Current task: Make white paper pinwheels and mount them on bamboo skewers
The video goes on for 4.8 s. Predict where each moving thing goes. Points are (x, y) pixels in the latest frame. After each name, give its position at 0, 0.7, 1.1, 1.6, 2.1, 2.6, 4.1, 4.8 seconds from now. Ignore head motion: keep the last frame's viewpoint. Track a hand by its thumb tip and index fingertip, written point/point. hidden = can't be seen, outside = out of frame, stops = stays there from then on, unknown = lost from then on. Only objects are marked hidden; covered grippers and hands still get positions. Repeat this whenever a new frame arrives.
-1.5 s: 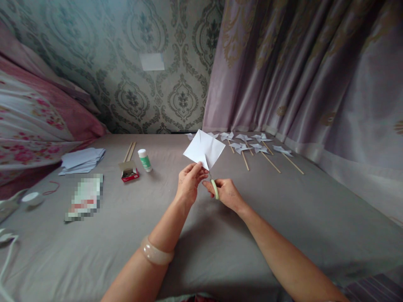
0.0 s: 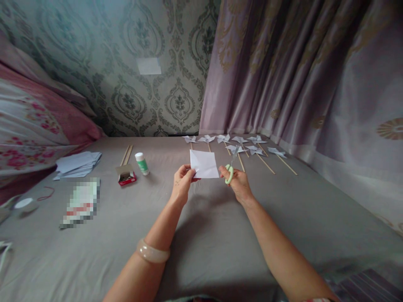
white paper square: (204, 164) (204, 158) (206, 155) (209, 155) (198, 150) (197, 142) stops
green-handled scissors: (231, 166) (228, 155) (229, 154) (230, 161) (222, 163) (207, 175) stops
left hand: (197, 170)/(196, 168) (194, 160)/(195, 157) (194, 153)/(195, 155) (206, 168)/(204, 170) (200, 164)/(198, 167) (200, 156)/(196, 160) stops
right hand: (220, 168)/(222, 175) (216, 160)/(219, 166) (218, 157)/(219, 164) (218, 162)/(220, 166) (213, 164)/(215, 174) (199, 179)/(203, 188) (198, 180)/(207, 189) (198, 179)/(207, 189)

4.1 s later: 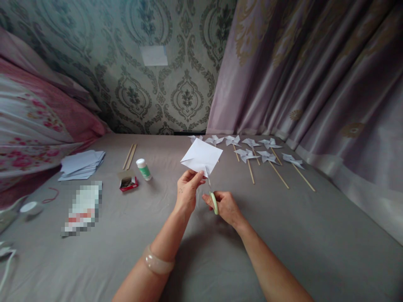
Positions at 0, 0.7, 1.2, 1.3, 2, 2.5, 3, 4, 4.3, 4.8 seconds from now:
white paper square: (201, 157) (202, 156) (205, 159) (205, 159) (206, 158) (196, 167) (200, 166) (213, 180) (212, 187) (213, 190)
green-handled scissors: (212, 192) (211, 191) (213, 191) (213, 191) (213, 189) (213, 203) (278, 221) (280, 224) stops
left hand: (205, 172)/(202, 173) (205, 172)/(202, 174) (208, 176)/(206, 177) (209, 176)/(206, 177) (208, 176)/(205, 179) (202, 177)/(198, 178) (200, 180)/(197, 181) (203, 186)/(203, 183) (201, 191)/(202, 190) (202, 193)/(203, 192)
right hand: (202, 198)/(211, 207) (203, 196)/(212, 206) (203, 196)/(212, 205) (204, 196)/(212, 204) (204, 194)/(212, 205) (208, 210)/(217, 216) (280, 228)/(288, 237) (223, 183)/(223, 184) (222, 190)/(221, 189) (223, 193)/(222, 191)

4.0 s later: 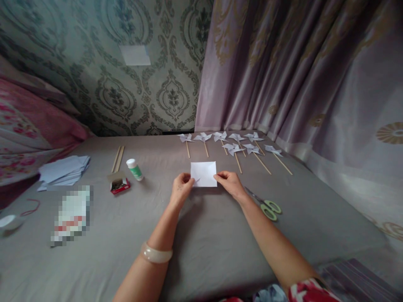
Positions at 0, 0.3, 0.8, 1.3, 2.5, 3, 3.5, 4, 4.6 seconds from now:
white paper square: (204, 174) (204, 181) (205, 183) (206, 184) (204, 186) (204, 186) (204, 186) (204, 186) (210, 185)
green and white glue stick: (135, 169) (135, 169) (135, 169) (135, 169) (133, 170) (139, 170) (192, 170) (204, 171) (219, 168)
left hand: (195, 180)/(195, 177) (194, 185)/(195, 185) (194, 188)/(195, 186) (194, 189)/(195, 189) (139, 171)/(124, 171) (144, 170)/(139, 169) (194, 174)/(191, 169) (201, 177)/(200, 175) (211, 201)/(209, 197)
right hand: (214, 175)/(214, 177) (214, 183)/(213, 182) (214, 186)/(214, 184) (217, 186)/(216, 183) (211, 184)/(208, 186) (210, 184)/(207, 185) (205, 185)/(205, 176) (209, 181)/(209, 175) (223, 169)/(225, 169)

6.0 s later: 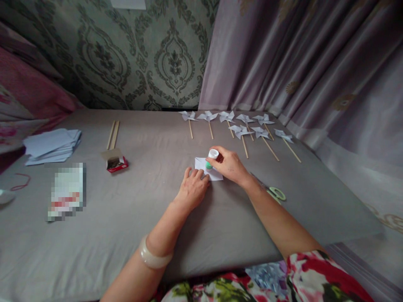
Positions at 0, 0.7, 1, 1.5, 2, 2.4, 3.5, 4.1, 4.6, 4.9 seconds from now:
right hand: (208, 159)/(209, 151) (207, 163)/(210, 162) stops

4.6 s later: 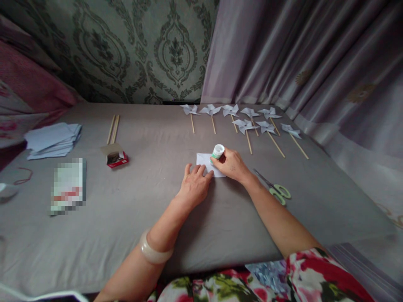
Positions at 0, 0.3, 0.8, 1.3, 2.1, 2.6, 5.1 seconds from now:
white paper square: (210, 165) (210, 165) (210, 165) (210, 165) (210, 165) (210, 165) (218, 160)
green and white glue stick: (217, 154) (215, 153) (213, 154) (217, 154) (213, 153) (213, 154) (144, 147)
left hand: (207, 180)/(213, 173) (207, 180)/(213, 173) (207, 179)/(213, 173) (207, 180)/(213, 174) (207, 180)/(213, 173) (207, 180)/(214, 172) (169, 157)/(167, 165)
right hand: (212, 158)/(215, 157) (211, 158)/(213, 157) (210, 159)/(212, 158) (212, 158)/(215, 158) (210, 158)/(212, 157) (210, 158)/(212, 158) (223, 170)/(220, 173)

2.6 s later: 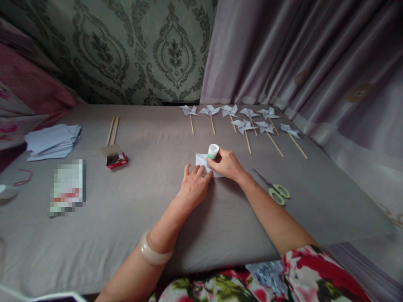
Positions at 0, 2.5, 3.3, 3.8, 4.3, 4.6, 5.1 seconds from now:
white paper square: (209, 166) (217, 160) (206, 155) (210, 156) (207, 167) stops
green and white glue stick: (212, 154) (143, 148) stops
left hand: (206, 180)/(213, 173) (168, 158)/(166, 165) (199, 165)/(198, 155) (201, 167)/(201, 157) (195, 168)/(195, 164) (197, 175)/(205, 174) (204, 173)/(205, 174)
right hand: (209, 159)/(211, 158) (222, 170)/(219, 173) (220, 172)/(211, 168) (215, 175)/(209, 175) (210, 180)/(208, 182) (210, 179)/(208, 181) (212, 173)/(210, 174)

